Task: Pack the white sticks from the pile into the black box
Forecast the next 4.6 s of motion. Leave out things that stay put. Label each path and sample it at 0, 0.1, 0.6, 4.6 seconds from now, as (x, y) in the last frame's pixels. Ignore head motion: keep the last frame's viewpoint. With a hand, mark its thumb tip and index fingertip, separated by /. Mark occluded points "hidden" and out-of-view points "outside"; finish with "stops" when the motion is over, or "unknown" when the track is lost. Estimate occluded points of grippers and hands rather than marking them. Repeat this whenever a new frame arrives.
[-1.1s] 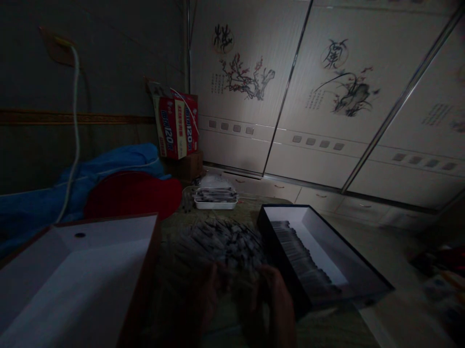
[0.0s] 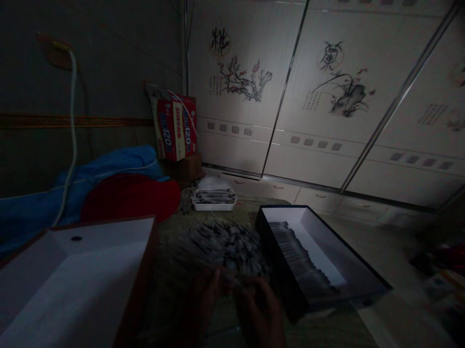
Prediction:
right hand: (244, 289)/(242, 285) (244, 290)/(242, 285) (245, 290)/(243, 284) (249, 295)/(240, 296)

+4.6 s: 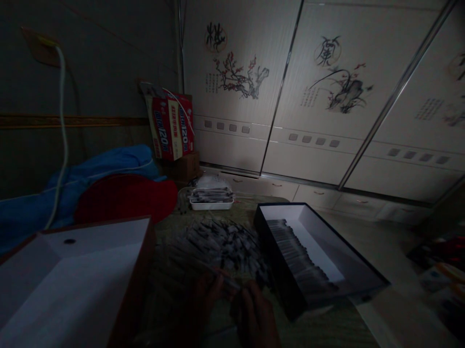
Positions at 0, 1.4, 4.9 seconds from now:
white stick with dark tip: (228, 280) (267, 261) (297, 244)
left hand: (225, 273)/(226, 279) (246, 257)/(251, 255) (208, 259)/(208, 252)
right hand: (246, 295)/(238, 296) (269, 285)/(263, 278) (308, 253)/(299, 252)

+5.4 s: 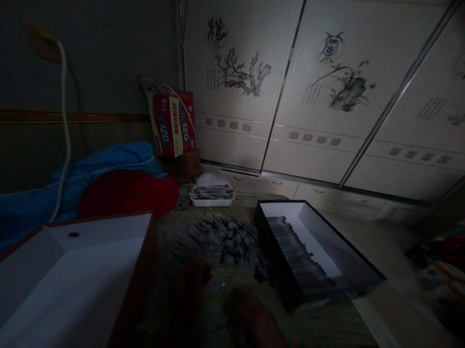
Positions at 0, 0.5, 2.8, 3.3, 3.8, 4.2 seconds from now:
white stick with dark tip: hidden (243, 278) (228, 279) (238, 270) (214, 267) (214, 264)
left hand: (204, 259)/(210, 270) (224, 273)/(227, 267) (204, 251)/(204, 255) (230, 272)/(230, 272) (211, 259)/(210, 258) (217, 258)/(213, 258)

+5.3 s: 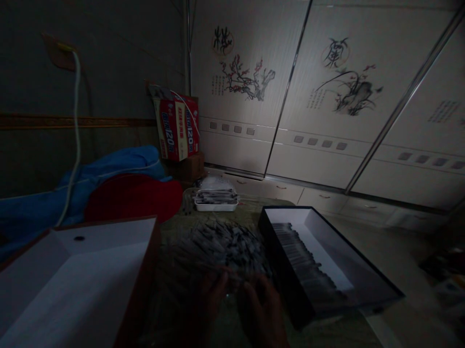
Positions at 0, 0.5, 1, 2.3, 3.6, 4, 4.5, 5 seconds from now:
white stick with dark tip: (232, 276) (233, 276) (233, 276) (235, 277) (261, 264) (260, 267) (252, 271) (232, 280)
right hand: (246, 284)/(243, 289) (247, 290)/(242, 289) (245, 292)/(242, 287) (247, 294)/(243, 283) (262, 279)/(258, 270) (260, 280)/(258, 270) (255, 287)/(250, 278) (242, 296)/(237, 293)

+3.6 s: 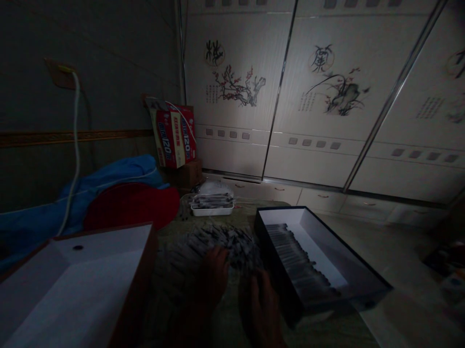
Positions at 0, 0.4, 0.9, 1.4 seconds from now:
white stick with dark tip: (254, 265) (254, 268) (245, 272) (225, 281)
left hand: (225, 261)/(231, 257) (226, 254)/(231, 251) (210, 267)/(210, 263) (210, 269)/(214, 265)
right hand: (254, 279)/(252, 271) (253, 280)/(252, 271) (248, 287)/(244, 279) (234, 297)/(231, 295)

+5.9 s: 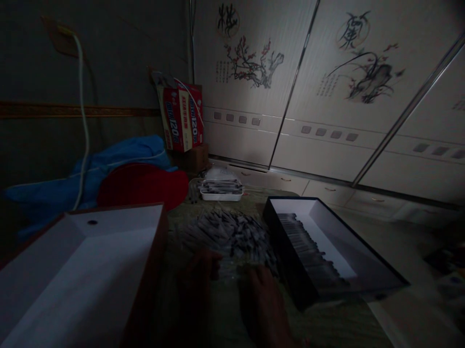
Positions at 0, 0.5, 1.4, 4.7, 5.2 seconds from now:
white stick with dark tip: hidden (230, 280) (242, 256) (220, 255) hidden
left hand: (210, 251)/(220, 261) (211, 253)/(221, 263) (224, 257)/(227, 252) (219, 251)/(216, 250) unknown
right hand: (248, 290)/(238, 279) (230, 312)/(220, 299) (263, 271)/(259, 274) (263, 261)/(254, 254) (255, 253)/(247, 249)

